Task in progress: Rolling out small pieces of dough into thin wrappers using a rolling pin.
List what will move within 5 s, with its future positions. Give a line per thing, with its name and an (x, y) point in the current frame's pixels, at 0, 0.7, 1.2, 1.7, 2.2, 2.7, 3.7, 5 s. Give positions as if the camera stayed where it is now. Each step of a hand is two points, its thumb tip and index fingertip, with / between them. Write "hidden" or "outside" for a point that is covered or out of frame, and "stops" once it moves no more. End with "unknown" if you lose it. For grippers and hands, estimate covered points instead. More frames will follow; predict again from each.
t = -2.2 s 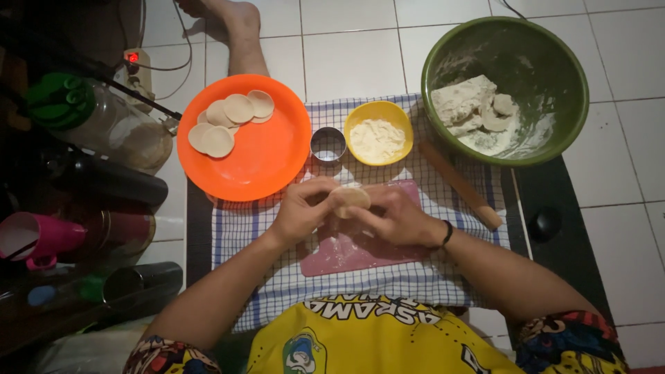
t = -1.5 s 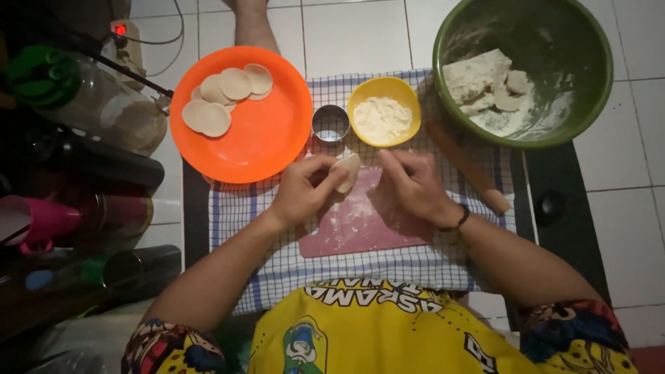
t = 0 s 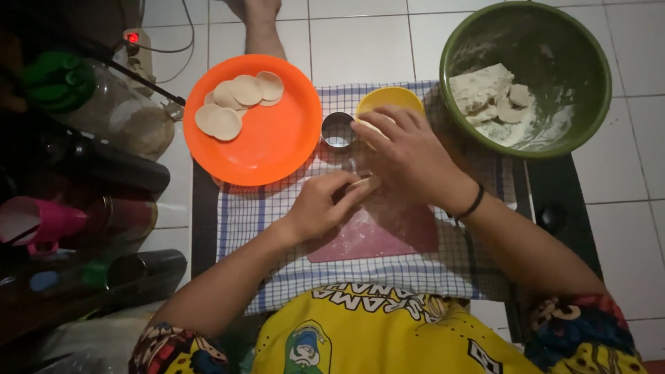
small round dough piece: (361, 185) (366, 188) (362, 189) (361, 187) (363, 185) (366, 181) (333, 153) (381, 219)
left hand: (366, 192)/(364, 189) (363, 196)/(366, 193) (353, 193)/(357, 192) (357, 188)/(358, 187) (363, 196)/(367, 159) (365, 190)/(372, 163) (339, 159)/(323, 126) (379, 209)/(384, 182)
right hand: (369, 161)/(353, 123) (320, 107)/(318, 83) (318, 95)/(318, 99) (368, 93)/(358, 96) (389, 143)/(392, 136) (391, 134)/(389, 132) (404, 186)/(390, 186) (405, 196)/(390, 196)

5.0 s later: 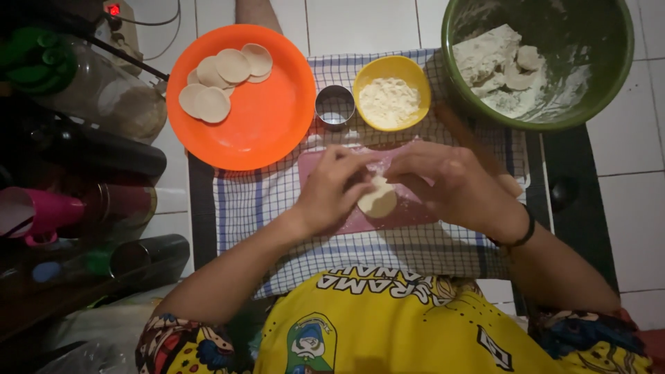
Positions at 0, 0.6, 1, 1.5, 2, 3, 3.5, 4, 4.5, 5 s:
small round dough piece: (377, 198) (370, 185) (374, 197) (366, 185) (368, 187) (365, 188) (366, 188) (369, 184) (377, 188) (382, 194)
left hand: (374, 189)/(379, 160) (363, 176)/(366, 158) (371, 182)/(372, 166) (360, 174)/(363, 158) (372, 215)/(369, 168) (363, 211)/(361, 175) (363, 214)/(360, 169) (361, 217)/(359, 171) (382, 225)/(385, 172) (377, 221)/(393, 201)
right hand: (400, 176)/(384, 176) (397, 180)/(379, 178) (393, 183)/(375, 180) (390, 179)/(376, 186) (385, 172)/(374, 175) (375, 245)/(359, 192) (369, 226)/(360, 188) (372, 236)/(360, 202) (451, 179)/(442, 161) (494, 177)/(502, 167)

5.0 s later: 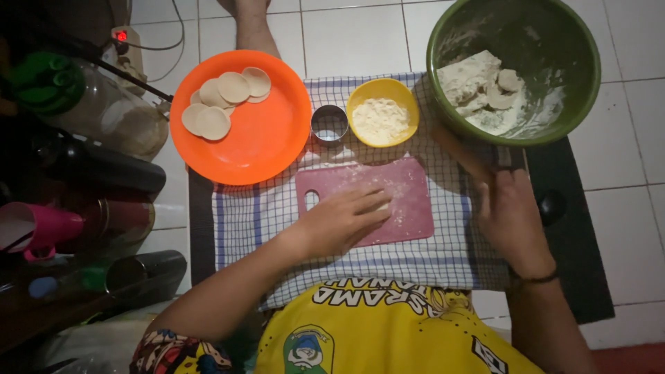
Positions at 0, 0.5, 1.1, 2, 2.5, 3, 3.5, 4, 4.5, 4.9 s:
wooden rolling pin: (470, 166) (448, 182) (397, 181) (406, 177) (405, 185) (413, 176) (414, 174) (413, 176) (417, 176) (393, 195)
left hand: (372, 231)/(388, 211) (381, 224)/(381, 182) (380, 228)/(380, 203) (353, 279)/(358, 233) (354, 220)/(349, 176) (358, 243)/(363, 181) (364, 243)/(366, 176) (375, 245)/(382, 184) (392, 215)/(395, 177) (344, 212)/(347, 201)
right hand: (484, 189)/(492, 180) (464, 205)/(459, 182) (415, 202)/(412, 178) (422, 195)/(420, 174) (417, 199)/(415, 180) (423, 192)/(420, 174) (426, 189)/(421, 170) (425, 191)/(422, 169) (426, 193)/(425, 171) (406, 204)/(402, 186)

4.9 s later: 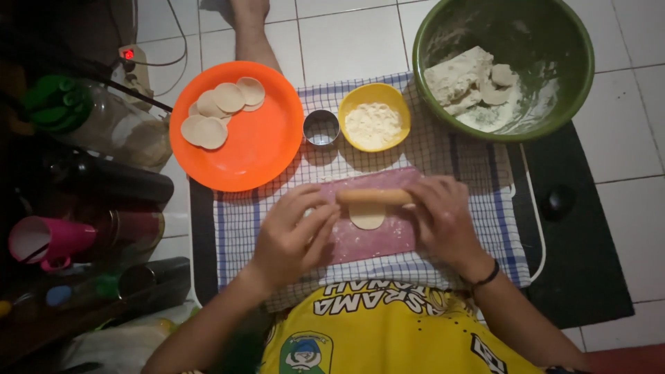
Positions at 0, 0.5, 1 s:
wooden rolling pin: (387, 197) (368, 218) (369, 215)
left hand: (336, 217)/(339, 206) (355, 241)/(345, 204) (349, 247)/(356, 219)
right hand: (402, 206)/(397, 188) (384, 224)/(378, 205) (394, 233)/(377, 207)

